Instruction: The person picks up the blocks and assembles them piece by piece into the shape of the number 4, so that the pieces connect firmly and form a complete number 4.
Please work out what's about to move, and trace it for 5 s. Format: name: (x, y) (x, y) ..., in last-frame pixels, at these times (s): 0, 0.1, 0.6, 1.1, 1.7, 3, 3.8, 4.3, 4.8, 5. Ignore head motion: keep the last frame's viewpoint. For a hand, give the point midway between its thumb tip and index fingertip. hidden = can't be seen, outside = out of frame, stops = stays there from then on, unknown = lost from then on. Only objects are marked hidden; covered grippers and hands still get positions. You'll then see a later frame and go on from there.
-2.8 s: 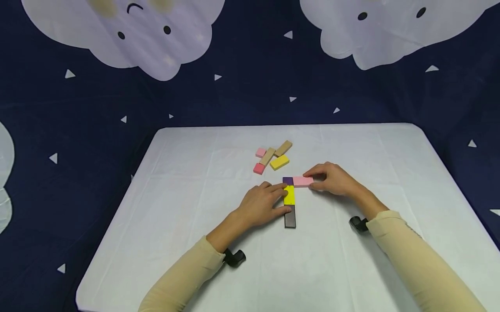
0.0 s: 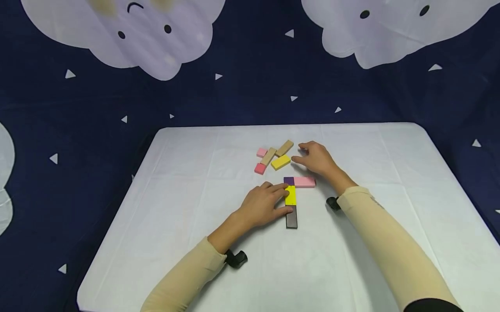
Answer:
natural wood rectangular block: (284, 148) (284, 148) (284, 148) (284, 148) (284, 148) (290, 145) (293, 156) (296, 159) (293, 162) (291, 163)
right hand: (297, 152) (297, 151) (291, 149) (288, 148) (286, 149) (292, 145) (294, 155) (297, 159) (293, 162) (291, 163)

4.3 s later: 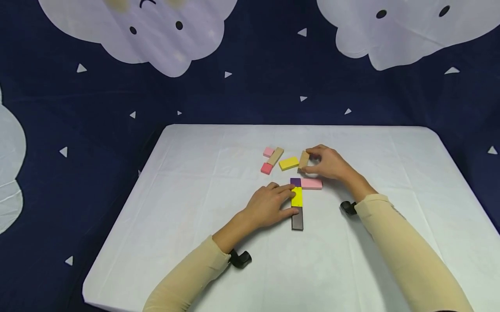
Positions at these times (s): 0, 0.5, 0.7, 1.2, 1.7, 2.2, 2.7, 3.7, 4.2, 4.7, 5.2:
natural wood rectangular block: (304, 160) (301, 163) (299, 164) (295, 165) stops
right hand: (305, 160) (301, 163) (299, 164) (295, 165) (295, 163) (295, 165) (295, 165) (299, 165) (301, 165) (304, 176) (302, 189)

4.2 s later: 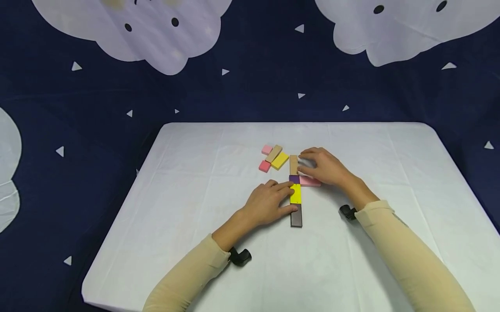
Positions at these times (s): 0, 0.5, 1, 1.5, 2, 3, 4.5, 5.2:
right hand: (300, 163) (303, 173) (300, 187) (298, 191) stops

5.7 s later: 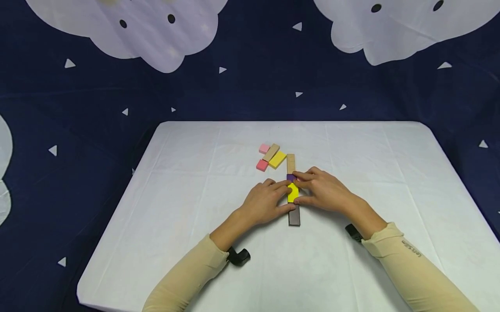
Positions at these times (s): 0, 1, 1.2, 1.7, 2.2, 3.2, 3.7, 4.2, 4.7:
left hand: (294, 200) (293, 201) (294, 196) (278, 180) (274, 177) (272, 173) (270, 172) (268, 169) (266, 166)

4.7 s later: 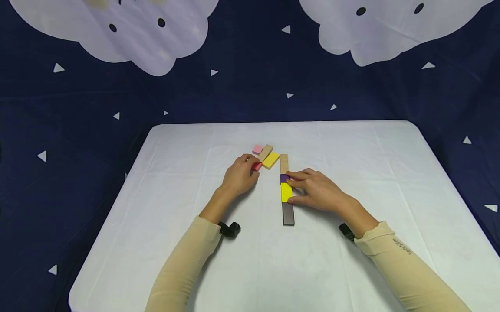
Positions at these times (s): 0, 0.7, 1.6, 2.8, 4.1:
yellow rectangular block: (270, 159) (270, 159) (271, 158) (270, 163) (268, 174)
left hand: (259, 167) (263, 163) (270, 160) (267, 163) (266, 176)

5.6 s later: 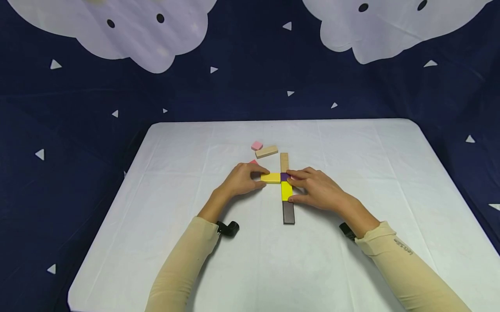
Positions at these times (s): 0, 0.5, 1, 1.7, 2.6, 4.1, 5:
coral-red square block: (254, 162) (254, 162) (254, 162) hidden (253, 166) (254, 175) (255, 177)
left hand: (268, 179) (269, 179) (266, 163) (259, 154) (255, 166) (256, 177) (257, 179)

